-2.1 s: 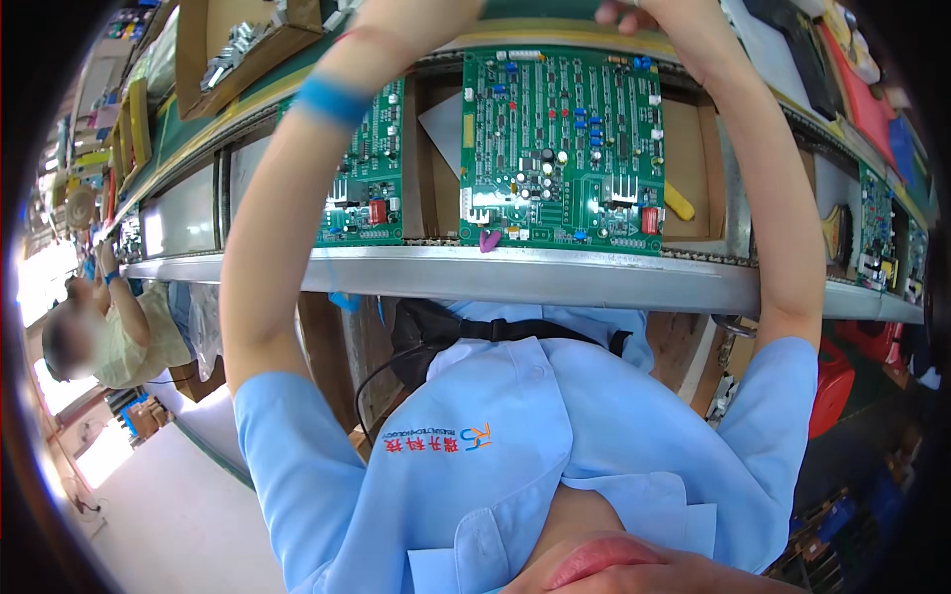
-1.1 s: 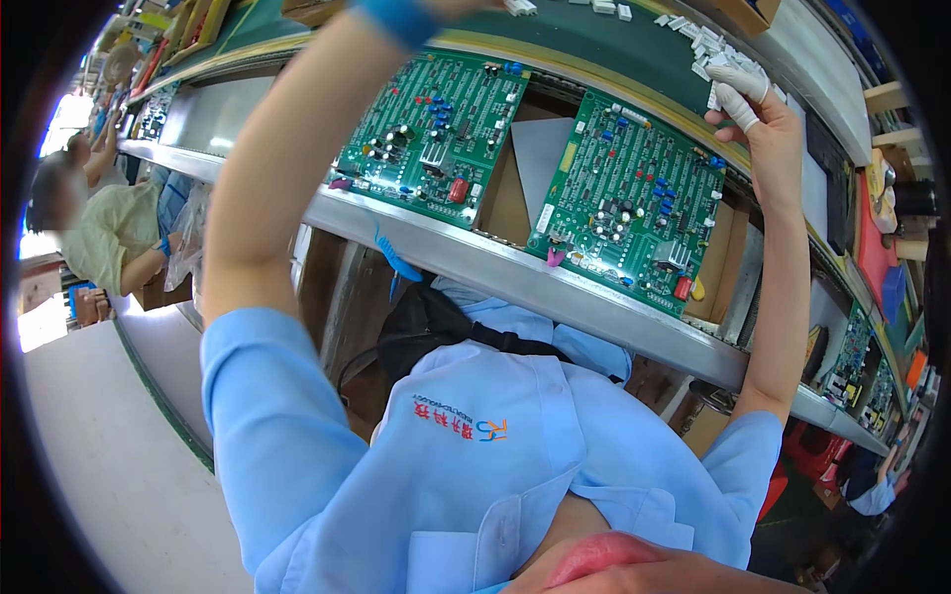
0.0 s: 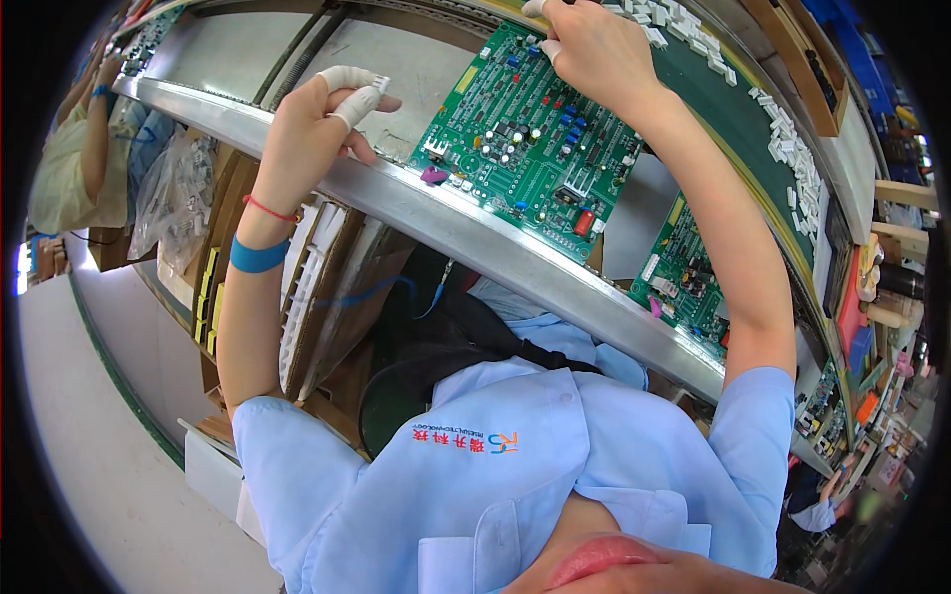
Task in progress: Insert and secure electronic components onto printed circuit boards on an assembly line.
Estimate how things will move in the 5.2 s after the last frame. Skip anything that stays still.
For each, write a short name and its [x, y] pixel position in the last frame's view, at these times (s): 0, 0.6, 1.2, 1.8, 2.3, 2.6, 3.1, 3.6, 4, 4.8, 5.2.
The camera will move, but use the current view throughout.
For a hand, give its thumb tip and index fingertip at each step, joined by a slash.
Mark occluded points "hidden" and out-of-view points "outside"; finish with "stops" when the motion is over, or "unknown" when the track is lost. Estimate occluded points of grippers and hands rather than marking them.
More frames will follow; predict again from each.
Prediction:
green circuit board: [532, 141] [532, 141] [556, 138] [593, 168] stops
small white connector: [380, 83] [429, 130] hidden hidden [485, 162] stops
small white connector: [532, 25] [534, 30] hidden hidden [616, 85] stops
black cube relay: hidden hidden hidden hidden [825, 238] [837, 255] [698, 285] [675, 280] [690, 279] stops
black cube relay: hidden hidden hidden hidden hidden hidden hidden hidden [760, 266] [775, 282] [762, 276]
small silver heat sink: hidden hidden hidden hidden outside outside [646, 19] [742, 172] [679, 268] [672, 281] [676, 275]
left hand: [370, 90]/[380, 82] [421, 128]/[400, 131] [401, 96]/[376, 144] [470, 115]/[411, 144] outside outside outside [710, 156]/[743, 147] [663, 262]/[683, 260] [660, 267]/[678, 267] [707, 180]/[711, 165]
right hand: [557, 35]/[544, 15] [552, 39]/[552, 30] [842, 235]/[850, 223] [820, 238]/[824, 221] [823, 237]/[829, 225] [833, 242]/[836, 227] [696, 301]/[711, 278] [678, 294]/[685, 270] [747, 270]/[761, 240] [765, 286]/[782, 265] [757, 289]/[773, 265]

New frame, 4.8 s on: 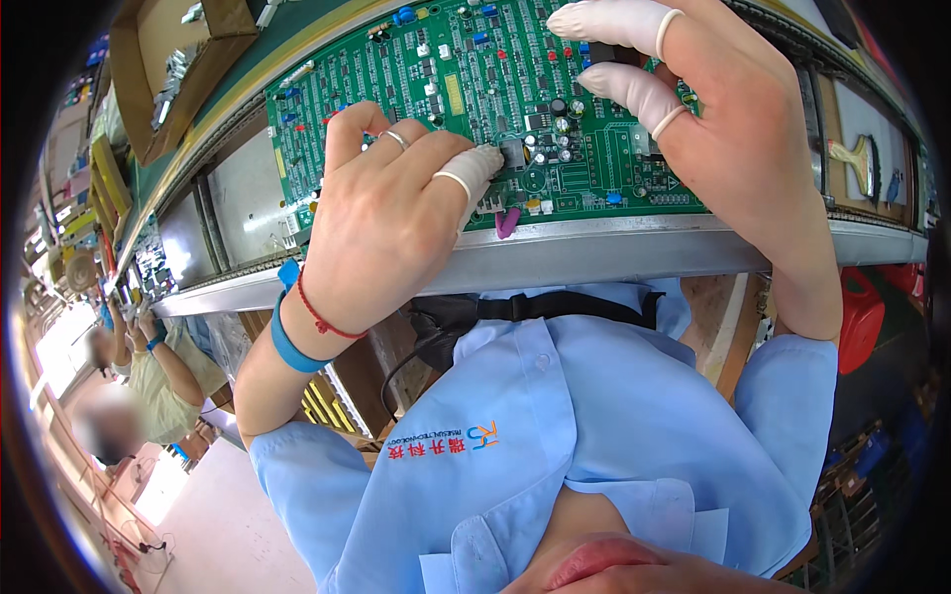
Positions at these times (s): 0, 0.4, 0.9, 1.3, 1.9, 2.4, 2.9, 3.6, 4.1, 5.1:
black cube relay: [614, 53] [604, 56] [599, 90] [527, 85] [281, 213] [295, 219] stops
left hand: [460, 180]/[480, 160] [418, 42]/[419, 16] outside [187, 52]/[191, 51] [138, 118]/[143, 98] [146, 161]/[154, 146] [187, 175]/[193, 168] [290, 221]/[284, 206] [280, 228]/[277, 208] [235, 82]/[248, 47]
right hand: [598, 77]/[576, 19] [624, 84]/[584, 32] [611, 109]/[581, 68] [553, 115]/[518, 69] [317, 193]/[286, 187] [326, 196]/[300, 194] [328, 195]/[295, 188] [515, 42]/[479, 1] outside unknown

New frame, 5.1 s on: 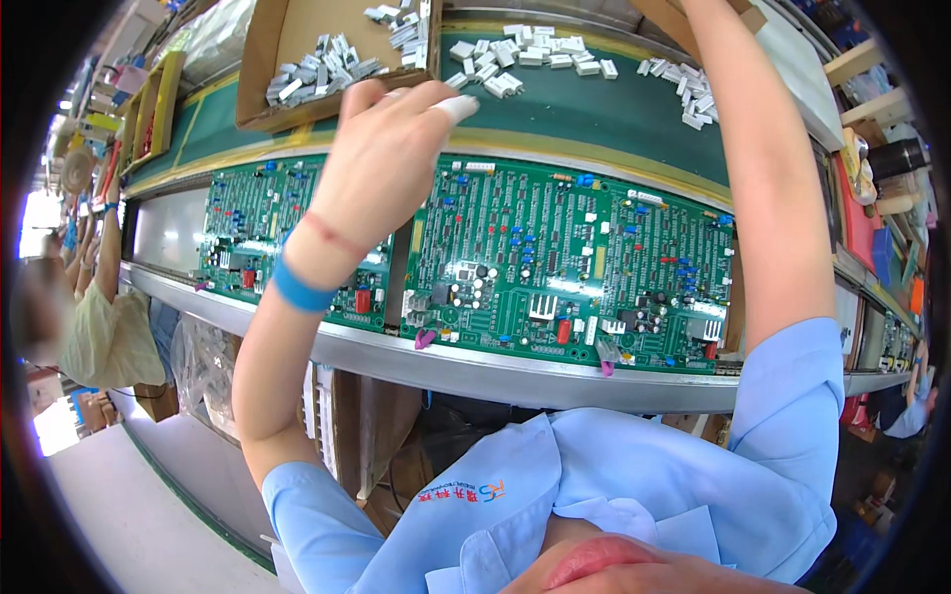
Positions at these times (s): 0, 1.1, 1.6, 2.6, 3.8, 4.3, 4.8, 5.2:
black cylindrical capacitor: hidden [750, 38] [771, 266] [630, 337] hidden hidden hidden hidden
black cylindrical capacitor: hidden hidden [765, 298] hidden hidden [742, 344] [594, 335] [466, 310]
white ceramic resistor: hidden hidden [492, 69] hidden [647, 344] [649, 364] [644, 370] [644, 370]
left hand: [434, 132]/[467, 111] [467, 91]/[479, 83] [495, 75]/[487, 58] [596, 118]/[591, 115] [626, 336]/[635, 323] [626, 353]/[638, 339] [391, 300]/[417, 263] [341, 307]/[342, 270]
right hand: outside [758, 14]/[738, 1] [783, 268]/[754, 256] [649, 351]/[648, 341] [752, 345]/[748, 301] [749, 342]/[733, 319] [593, 334]/[592, 317] [475, 320]/[467, 298]

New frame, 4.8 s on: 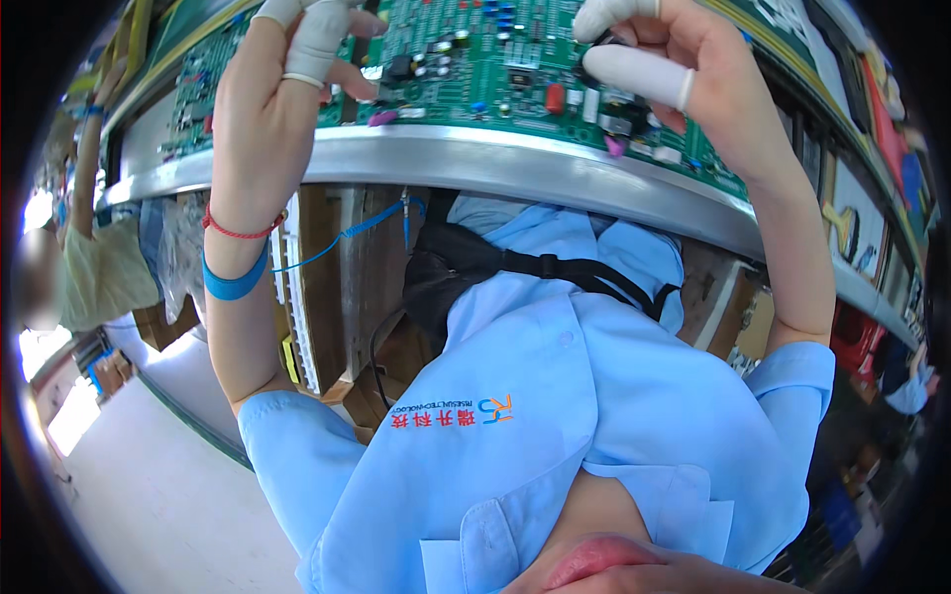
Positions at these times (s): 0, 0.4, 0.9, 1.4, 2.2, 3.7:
black cylindrical capacitor: [591, 62] [434, 79] [428, 79] [422, 79] hidden hidden
white ceramic resistor: hidden [291, 71] [317, 79] [346, 75] [438, 97] hidden
left hand: [325, 17]/outside [288, 88]/[294, 54] [308, 99]/[312, 69] [331, 87]/[334, 58] [435, 91]/[437, 76] [278, 301]/[266, 302]
right hand: [589, 55]/[586, 44] [445, 89]/[435, 64] [433, 88]/[435, 65] [443, 78]/[446, 54] [617, 89]/[605, 59] [882, 222]/[872, 182]

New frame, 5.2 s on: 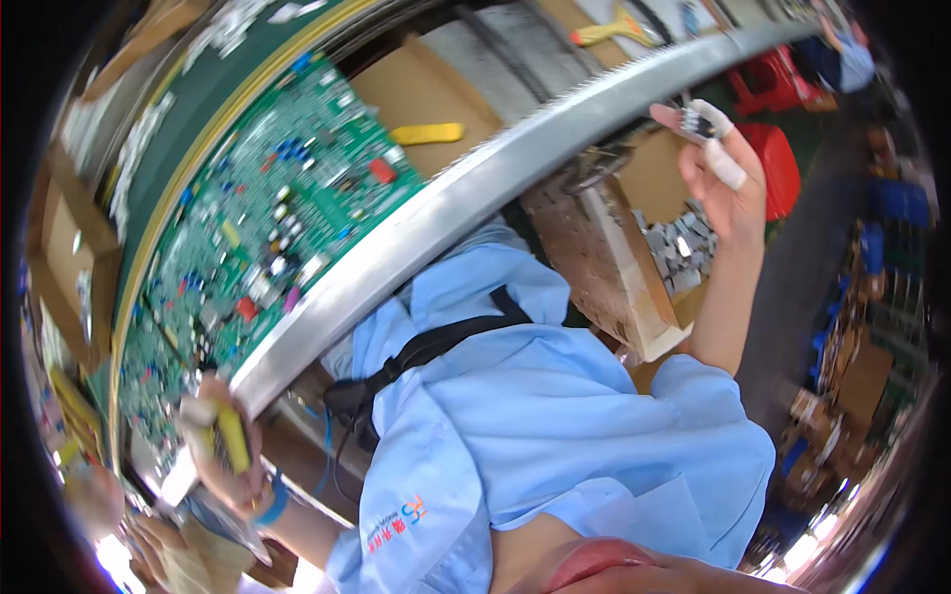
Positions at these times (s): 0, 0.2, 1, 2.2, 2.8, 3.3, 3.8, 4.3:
finned heat sink with black rectifier: [697, 122] [518, 128] [271, 266] hidden hidden hidden hidden hidden
yellow and black transformer: [226, 437] [259, 386] [248, 389] [308, 207] [318, 206] [313, 205] [308, 199] [328, 204]
left hand: [178, 431]/[195, 395] [228, 414]/[252, 338] [277, 438]/[241, 344] [316, 236]/[284, 130] [325, 231]/[310, 122] [314, 229]/[309, 133] [307, 232]/[296, 133] [325, 232]/[316, 133]
right hand: [718, 136]/[687, 102] [591, 141]/[548, 98] [342, 233]/[313, 218] [729, 209]/[746, 205] [702, 211]/[716, 209] [686, 202]/[694, 196] [679, 195]/[688, 183] [681, 206]/[690, 191]

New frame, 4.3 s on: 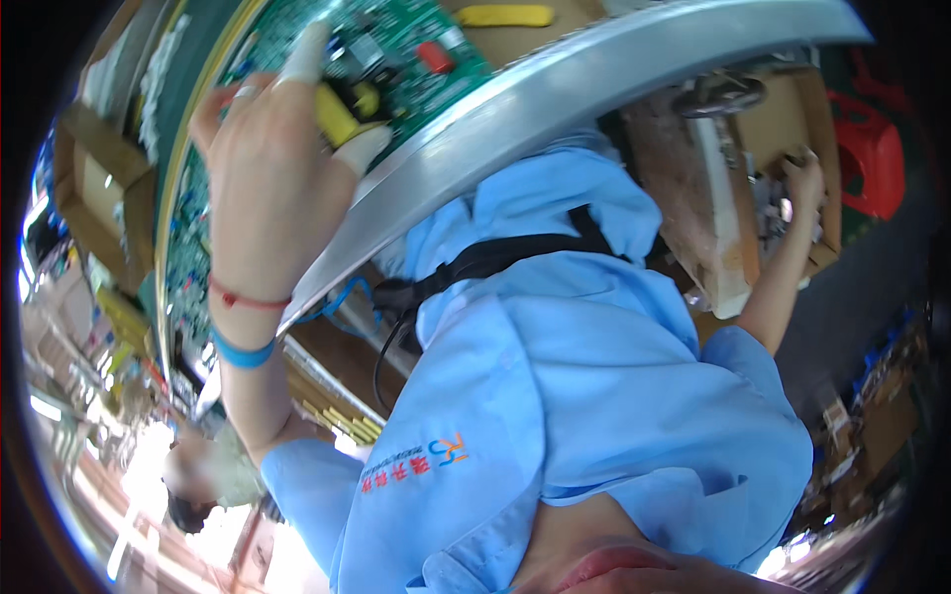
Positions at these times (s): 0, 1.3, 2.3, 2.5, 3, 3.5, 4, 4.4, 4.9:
finned heat sink with black rectifier: [795, 157] hidden [170, 256] [190, 282] [238, 277] [245, 276] [246, 273] hidden hidden
yellow and black transformer: [348, 110] [306, 156] [306, 156] [306, 156] [306, 156] [306, 156] [306, 156] [306, 156] hidden
yellow and black transformer: hidden [331, 437] [322, 440] [296, 426] [285, 404] [284, 380] [273, 373] [215, 335] [193, 292]
left hand: [356, 139]/[330, 28] [331, 433]/[321, 434] [318, 441]/[310, 436] [289, 440]/[280, 425] [277, 420]/[271, 380] [295, 404]/[272, 353] [292, 393]/[258, 353] [249, 335]/[167, 327] [182, 301]/[174, 245]

